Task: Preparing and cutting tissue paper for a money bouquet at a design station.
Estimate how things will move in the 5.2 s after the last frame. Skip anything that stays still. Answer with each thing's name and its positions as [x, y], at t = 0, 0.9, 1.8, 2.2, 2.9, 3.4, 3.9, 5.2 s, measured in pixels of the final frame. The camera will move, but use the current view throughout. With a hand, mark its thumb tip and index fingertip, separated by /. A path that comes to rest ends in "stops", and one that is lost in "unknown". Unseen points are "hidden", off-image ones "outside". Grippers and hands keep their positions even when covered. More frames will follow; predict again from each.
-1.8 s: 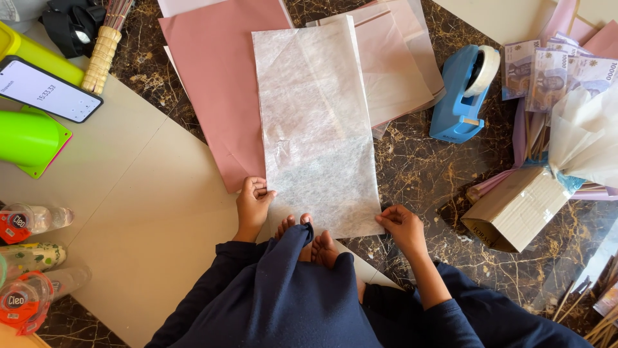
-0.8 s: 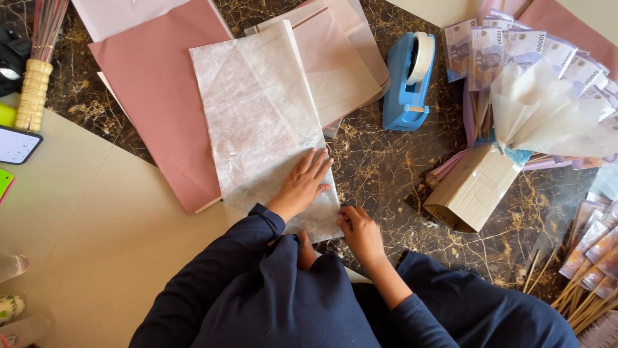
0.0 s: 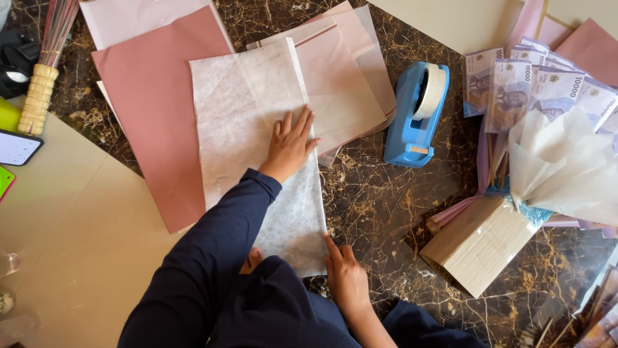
white translucent tissue paper: [261, 162] [265, 155] [267, 168] [278, 172] [263, 166] [249, 169] [246, 168] [252, 166]
dark gray utility knife: hidden hidden hidden hidden hidden hidden outside [319, 113]
left hand: [321, 140]/[312, 111] [299, 79]/[304, 44] [317, 200]/[322, 184] [336, 240]/[340, 193] [330, 238]/[323, 197] [325, 234]/[318, 192] [328, 241]/[316, 196] [323, 235]/[312, 192]
right hand: [328, 258]/[328, 235] [340, 266]/[327, 232] [334, 263]/[323, 235] [332, 259]/[323, 238] outside unknown

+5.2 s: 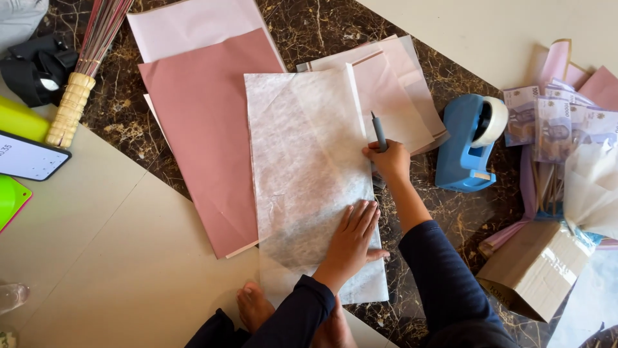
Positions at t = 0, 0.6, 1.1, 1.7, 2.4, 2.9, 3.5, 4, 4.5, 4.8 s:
white translucent tissue paper: [311, 184] [307, 172] [310, 168] [313, 166] [312, 172] [313, 173] [314, 172] [318, 171] stops
dark gray utility knife: [380, 133] [362, 125] [440, 276] [455, 295] [427, 304] [405, 316] [395, 316] [393, 313] stops
left hand: [392, 255]/[379, 210] [379, 221]/[374, 193] [380, 222]/[377, 194] [385, 239]/[377, 193] [397, 256]/[375, 199] [398, 245]/[379, 199] [397, 244]/[380, 199] [395, 241]/[383, 199] [395, 241]/[383, 200] [404, 266]/[378, 206]
right hand: [365, 152]/[370, 149] [356, 135]/[367, 133] [441, 276]/[429, 266] [467, 303]/[452, 315] [423, 328]/[443, 309] [416, 345]/[418, 318] [393, 343]/[407, 317] [387, 338]/[404, 321] [385, 337]/[403, 319] [387, 335]/[404, 316]

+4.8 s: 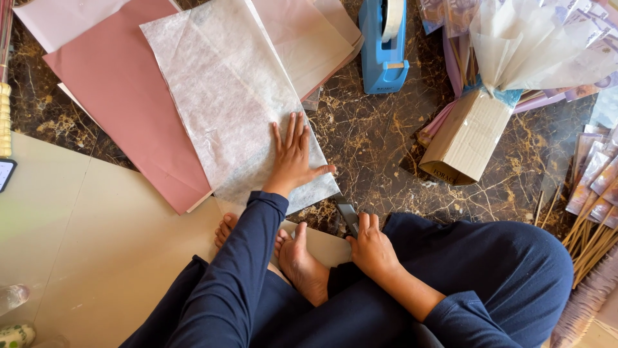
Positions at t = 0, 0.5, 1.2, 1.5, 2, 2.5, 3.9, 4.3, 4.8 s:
dark gray utility knife: [349, 217] [347, 217] [347, 215] [349, 215] [349, 213] [349, 210] [339, 186] [334, 178] [333, 172]
left hand: [339, 171]/[308, 126] [331, 194]/[308, 127] [330, 195]/[308, 127] [331, 196]/[307, 127] [330, 196]/[308, 127] [331, 196]/[308, 127] [329, 196]/[309, 126] [327, 196]/[309, 125] [322, 150]/[309, 119]
right hand: [349, 239]/[361, 219] [346, 235]/[358, 217] [345, 232]/[357, 214] [350, 234]/[361, 215] [353, 232]/[362, 212] [351, 228]/[361, 208] [341, 202]/[350, 187] [337, 194]/[346, 179] [336, 188]/[344, 173]

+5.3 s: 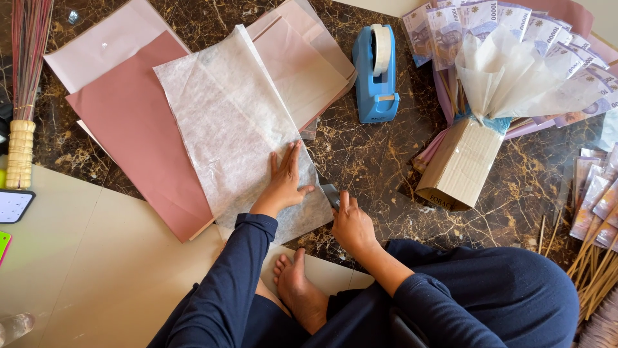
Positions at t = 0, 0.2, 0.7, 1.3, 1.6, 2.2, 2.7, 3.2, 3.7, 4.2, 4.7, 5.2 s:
dark gray utility knife: [331, 195] [331, 193] [328, 187] [324, 180] [324, 180] [324, 178] [322, 175] [321, 174] [316, 166] [314, 164] [312, 161] [309, 158]
left hand: [315, 189]/[299, 144] [316, 191]/[299, 143] [320, 191]/[292, 137] [317, 189]/[293, 137] [294, 155]/[292, 134] [290, 127]/[287, 108] stops
right hand: [335, 210]/[342, 196] [333, 209]/[341, 195] [331, 202]/[338, 188] [327, 196]/[335, 180] [326, 196]/[335, 180] [324, 193]/[334, 179] [322, 190]/[331, 176] [322, 190]/[330, 175] [317, 181]/[325, 167] [314, 179]/[323, 165] [313, 176]/[321, 162] [311, 172]/[320, 157]

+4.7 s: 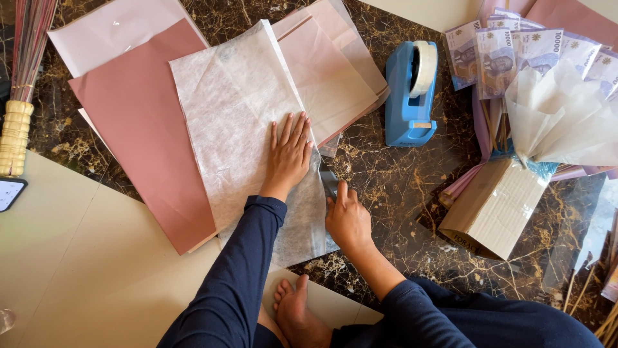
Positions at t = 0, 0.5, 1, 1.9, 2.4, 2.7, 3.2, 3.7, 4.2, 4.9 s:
dark gray utility knife: [330, 184] [328, 180] [327, 175] [321, 157] [319, 150] [319, 148] [319, 147] [318, 145] [314, 137] [307, 118]
left hand: [311, 142]/[309, 119] [312, 143]/[309, 119] [312, 143]/[309, 119] [308, 141]/[302, 116] [303, 139]/[300, 113] [299, 132]/[301, 115] [293, 108]/[295, 94] [293, 107]/[296, 93] [291, 108]/[293, 90] [291, 104]/[288, 84]
right hand: [330, 201]/[340, 186] [328, 197]/[340, 180] [327, 190]/[336, 177] [320, 175]/[331, 161] [317, 167]/[329, 157] [317, 168]/[327, 158] [318, 167]/[328, 154] [318, 163]/[328, 152] [314, 157]/[324, 145] [308, 135]/[317, 127]

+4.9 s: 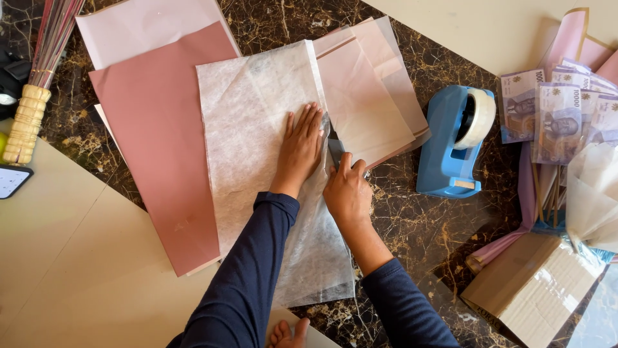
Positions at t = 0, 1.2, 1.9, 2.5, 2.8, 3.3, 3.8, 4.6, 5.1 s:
dark gray utility knife: [336, 151] [345, 147] [338, 131] [336, 127] [337, 127] [337, 129] [335, 123] [332, 102] [326, 80]
left hand: [321, 132]/[322, 110] [315, 133]/[317, 107] [322, 129]/[317, 106] [323, 129]/[319, 109] [316, 121]/[318, 101] [324, 104]/[320, 82] [323, 104]/[319, 79] [321, 104]/[316, 77] [320, 103]/[314, 76]
right hand: [335, 169]/[346, 161] [347, 170]/[359, 159] [336, 146]/[350, 138] [336, 142]/[349, 133] [336, 143]/[350, 133] [336, 146]/[350, 137] [334, 138]/[347, 134] [330, 117]/[342, 113] [324, 97]/[339, 86]

